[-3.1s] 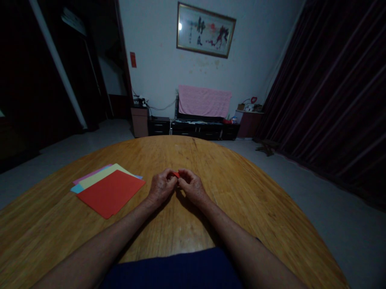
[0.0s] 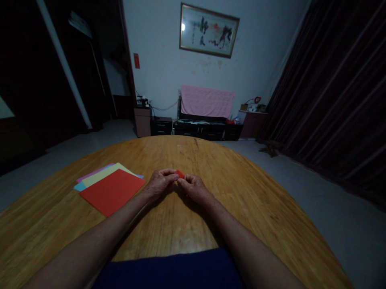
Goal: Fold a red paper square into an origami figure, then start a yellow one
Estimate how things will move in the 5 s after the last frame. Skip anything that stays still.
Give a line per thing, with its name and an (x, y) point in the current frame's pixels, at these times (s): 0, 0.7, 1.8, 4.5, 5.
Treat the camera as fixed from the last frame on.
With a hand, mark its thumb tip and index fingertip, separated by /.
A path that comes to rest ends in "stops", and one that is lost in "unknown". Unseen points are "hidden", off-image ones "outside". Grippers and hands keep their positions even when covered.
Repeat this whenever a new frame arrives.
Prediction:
left hand: (181, 177)/(180, 176) (182, 178)/(182, 176) (178, 175)/(180, 175) (173, 173)/(174, 173) (176, 182)/(185, 180)
right hand: (177, 179)/(181, 187) (181, 177)/(180, 179) (183, 175)/(183, 175) (180, 181)/(180, 172) (181, 190)/(177, 179)

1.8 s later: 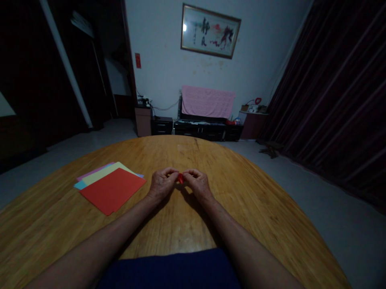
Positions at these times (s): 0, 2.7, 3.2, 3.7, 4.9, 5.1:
left hand: (178, 174)/(180, 175) (174, 172)/(175, 172) (176, 182)/(185, 179) (175, 181)/(181, 181) (179, 178)/(180, 177) (179, 177)/(180, 176)
right hand: (183, 175)/(183, 174) (180, 181)/(180, 172) (181, 189)/(178, 179) (183, 182)/(176, 180) stops

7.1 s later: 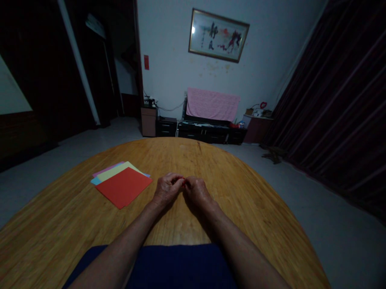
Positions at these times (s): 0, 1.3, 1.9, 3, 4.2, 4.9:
left hand: (183, 180)/(185, 180) (180, 174)/(179, 177) (179, 172)/(178, 177) (183, 182)/(183, 180) stops
right hand: (185, 182)/(181, 186) (183, 185)/(179, 179) (180, 183)/(178, 178) (181, 182)/(182, 181) stops

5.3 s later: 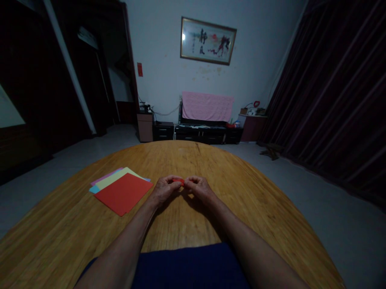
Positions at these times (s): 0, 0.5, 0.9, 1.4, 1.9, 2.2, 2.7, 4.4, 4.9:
small red folded paper figure: (182, 181) (182, 181) (182, 181) (183, 180) (182, 182) (183, 184) (183, 189) stops
left hand: (184, 184)/(183, 182) (184, 183)/(182, 178) (185, 186)/(182, 176) (181, 180)/(179, 174) (179, 182)/(179, 177) (180, 184)/(181, 181) (181, 189)/(183, 189) (176, 190)/(178, 191) (177, 190)/(179, 192)
right hand: (183, 182)/(185, 185) (183, 182)/(185, 180) (181, 185)/(183, 180) (183, 183)/(186, 177) (185, 180)/(184, 181) (184, 184)/(186, 182) (188, 189)/(184, 190) (194, 190)/(196, 194) (195, 190)/(195, 194)

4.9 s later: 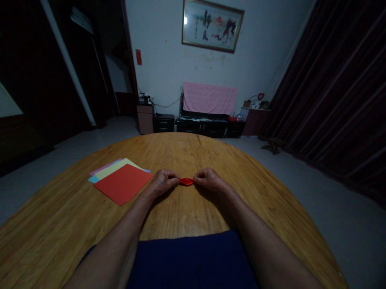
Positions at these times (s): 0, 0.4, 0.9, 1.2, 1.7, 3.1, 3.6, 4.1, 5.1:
small red folded paper figure: (186, 181) (186, 181) (185, 182) (185, 182) (186, 181) (186, 181) (187, 180) (186, 181) (198, 165)
left hand: (177, 181)/(180, 183) (179, 181)/(180, 182) (176, 182)/(176, 182) (177, 181)/(177, 184) (177, 181)/(176, 185) (177, 180)/(177, 183) (177, 180)/(178, 182) (177, 180)/(178, 181) (187, 170)/(188, 171)

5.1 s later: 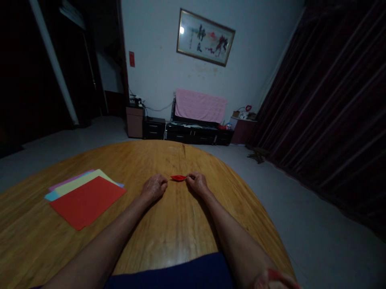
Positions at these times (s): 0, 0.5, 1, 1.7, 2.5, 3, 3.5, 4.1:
small red folded paper figure: (178, 178) (190, 168) (196, 164) (198, 162) stops
left hand: (166, 184)/(167, 184) (184, 174)/(186, 174) (190, 171)/(191, 167) (192, 169)/(195, 164) (193, 167)/(198, 163) unknown
right hand: (188, 178)/(186, 179) (198, 168)/(196, 169) (204, 165)/(201, 166) (205, 163)/(203, 162) (206, 163)/(204, 163) (207, 162)/(205, 163) (208, 162)/(206, 162) (208, 161)/(206, 159)

